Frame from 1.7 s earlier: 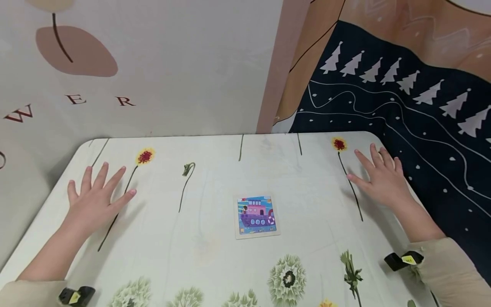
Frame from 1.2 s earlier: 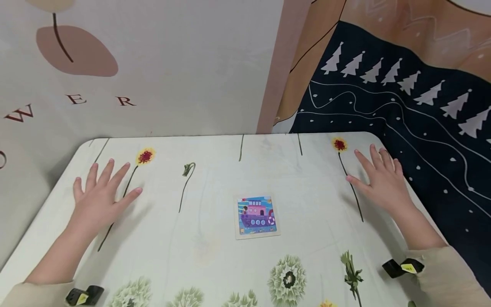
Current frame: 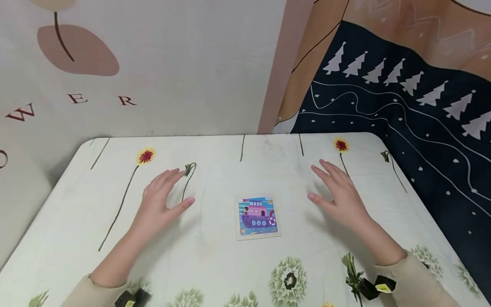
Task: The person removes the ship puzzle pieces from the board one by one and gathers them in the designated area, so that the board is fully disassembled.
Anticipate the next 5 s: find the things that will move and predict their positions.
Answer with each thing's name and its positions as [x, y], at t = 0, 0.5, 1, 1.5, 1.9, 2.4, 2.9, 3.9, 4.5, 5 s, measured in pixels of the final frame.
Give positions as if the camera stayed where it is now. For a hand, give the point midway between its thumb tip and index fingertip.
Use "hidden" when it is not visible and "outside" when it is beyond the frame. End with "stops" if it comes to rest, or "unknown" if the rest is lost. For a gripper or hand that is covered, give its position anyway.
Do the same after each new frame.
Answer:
left hand: [181, 187] [199, 192] [217, 200] [231, 204] [235, 206] [238, 207] [238, 207] [238, 206] [238, 204] [234, 202]
right hand: [304, 180] [282, 194] [266, 207] [256, 215] unknown

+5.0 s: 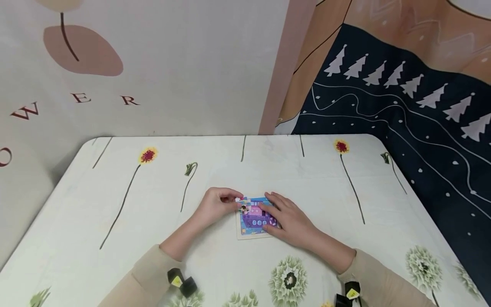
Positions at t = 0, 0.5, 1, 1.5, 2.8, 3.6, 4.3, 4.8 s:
blue and pink striped corner puzzle piece: [242, 205] [230, 202] [210, 199] [189, 201] [177, 202] stops
left hand: [235, 202] [223, 200] [203, 197] [183, 198] [169, 201] [170, 199] [194, 195] [219, 199]

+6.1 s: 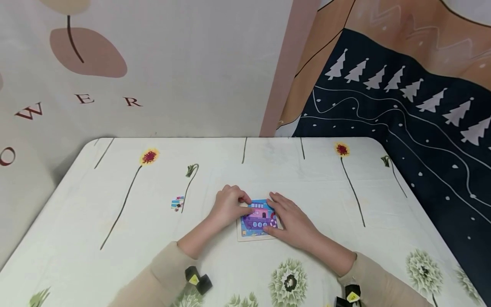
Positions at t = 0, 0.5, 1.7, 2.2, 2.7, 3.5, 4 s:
blue puzzle piece with ship cabin windows: [257, 205] [257, 205] [260, 205] [260, 205] [260, 205] [233, 202] [210, 198]
left hand: [246, 209] [246, 208] [249, 204] [249, 204] [249, 204] [222, 201] [199, 198]

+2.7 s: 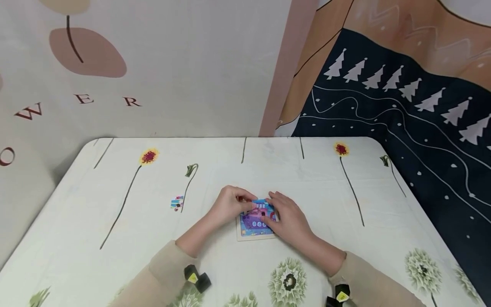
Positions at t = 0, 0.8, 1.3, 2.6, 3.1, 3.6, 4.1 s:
blue puzzle piece with ship cabin windows: [259, 205] [232, 202] [209, 198] [200, 199] stops
left hand: [249, 203] [221, 200] [199, 198] [190, 199] stops

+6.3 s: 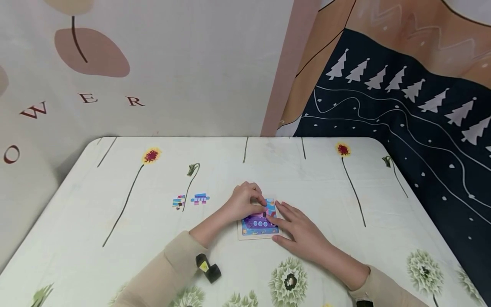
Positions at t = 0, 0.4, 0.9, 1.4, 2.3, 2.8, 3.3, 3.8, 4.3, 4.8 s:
light blue sky corner puzzle piece: [271, 205] [270, 204] [270, 205] [269, 205] [252, 200] [233, 199] [223, 199] stops
left hand: [259, 209] [259, 209] [260, 206] [261, 200] [245, 194] [226, 194] [214, 195] stops

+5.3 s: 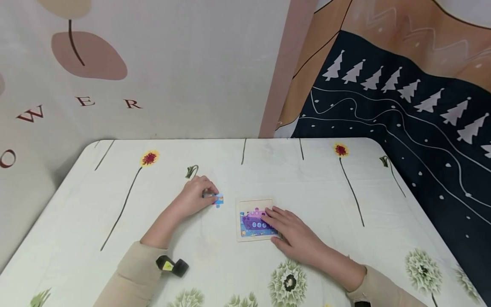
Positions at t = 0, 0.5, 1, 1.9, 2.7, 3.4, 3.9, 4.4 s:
purple ship bow puzzle piece: [246, 219] [246, 219] [246, 219] [246, 219] [246, 218] [244, 219] [224, 221] [200, 224]
left hand: [210, 197] [210, 195] [224, 199] [236, 219] [236, 216] [232, 216] [211, 219] [185, 222]
right hand: [259, 228] [255, 236] [251, 239] stops

